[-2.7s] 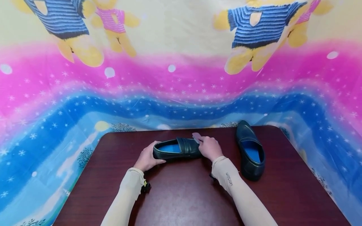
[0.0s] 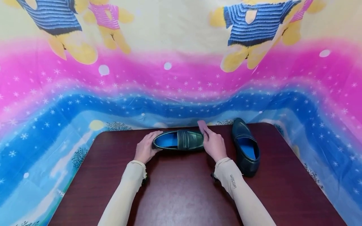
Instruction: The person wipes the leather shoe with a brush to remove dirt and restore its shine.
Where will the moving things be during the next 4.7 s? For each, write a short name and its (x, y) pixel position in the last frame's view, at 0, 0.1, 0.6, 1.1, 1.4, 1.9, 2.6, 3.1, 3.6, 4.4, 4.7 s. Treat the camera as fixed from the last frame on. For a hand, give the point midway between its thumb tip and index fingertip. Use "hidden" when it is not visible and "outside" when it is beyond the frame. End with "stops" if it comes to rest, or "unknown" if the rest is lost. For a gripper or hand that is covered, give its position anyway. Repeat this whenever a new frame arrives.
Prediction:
dark green leather loafer: (180, 140) (179, 141) (178, 153) (178, 153) (179, 152) (183, 151) (177, 137) stops
pink shoe brush: (203, 129) (202, 128) (196, 129) (194, 129) (193, 131) (186, 132) (163, 145) (163, 144) (165, 142) (182, 133) (166, 140)
left hand: (163, 142) (163, 143) (155, 155) (157, 151) (162, 147) (166, 143) (156, 140) (156, 141) (156, 141) stops
right hand: (205, 131) (205, 131) (200, 134) (198, 134) (197, 135) (191, 136) (167, 149) (170, 150) (171, 148) (184, 139) (173, 146)

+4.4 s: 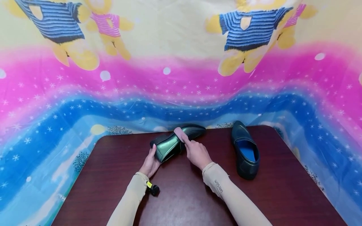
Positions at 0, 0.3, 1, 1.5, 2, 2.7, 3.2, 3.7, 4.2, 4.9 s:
pink shoe brush: (182, 136) (166, 143) (171, 141) (171, 142) (177, 138) (190, 132) (173, 140) (190, 132) (174, 141) (186, 133)
right hand: (184, 142) (173, 149) (177, 146) (177, 147) (182, 142) (192, 137) (179, 145) (193, 137) (180, 146) (190, 138)

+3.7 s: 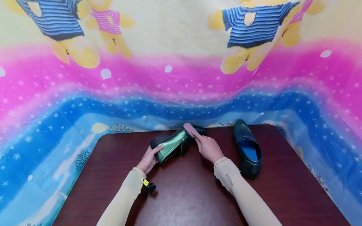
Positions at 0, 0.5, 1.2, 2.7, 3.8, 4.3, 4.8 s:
pink shoe brush: (191, 131) (175, 140) (188, 132) (201, 130) (202, 130) (200, 129) (199, 125)
right hand: (194, 136) (181, 145) (192, 137) (203, 134) (204, 134) (202, 132) (202, 129)

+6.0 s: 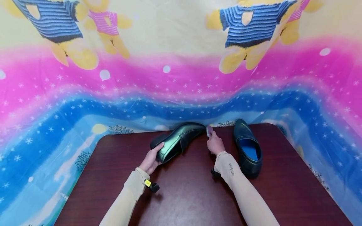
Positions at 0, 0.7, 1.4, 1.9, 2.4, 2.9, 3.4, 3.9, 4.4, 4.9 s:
dark green leather loafer: (176, 141) (176, 139) (176, 137) (176, 136) (175, 136) (175, 136) (174, 137) (153, 135) (127, 146) (114, 155)
pink shoe brush: (210, 132) (206, 131) (216, 122) (254, 112) (265, 121) (265, 141) stops
left hand: (166, 144) (161, 140) (161, 145) (159, 142) (156, 141) (156, 141) (152, 140) (132, 144) (107, 158) (92, 166)
right hand: (212, 134) (209, 133) (220, 124) (257, 115) (270, 124) (269, 141) (268, 147) (269, 150) stops

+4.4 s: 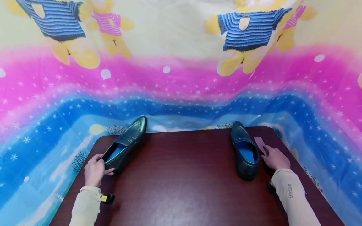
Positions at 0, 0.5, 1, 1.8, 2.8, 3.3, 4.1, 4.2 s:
dark green leather loafer: (124, 146) (112, 155) (106, 157) (102, 158) stops
dark green leather loafer: (245, 151) (245, 151) (245, 151) (245, 151) (245, 151) (239, 147) (210, 151) (210, 150)
pink shoe brush: (261, 145) (261, 145) (261, 145) (261, 145) (260, 145) (260, 145) (256, 137) (254, 135)
left hand: (104, 158) (89, 165) (89, 167) (121, 144) (253, 167) (245, 165) (195, 155) (194, 155)
right hand: (266, 151) (267, 152) (267, 152) (266, 150) (266, 149) (269, 149) (263, 141) (261, 139)

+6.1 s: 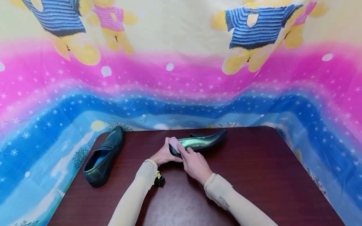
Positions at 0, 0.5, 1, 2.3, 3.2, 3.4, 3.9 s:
pink shoe brush: (176, 145) (179, 144) (182, 142) (181, 149) (185, 142) (194, 140) (187, 144)
right hand: (181, 151) (184, 150) (187, 149) (189, 154) (190, 149) (198, 147) (192, 150)

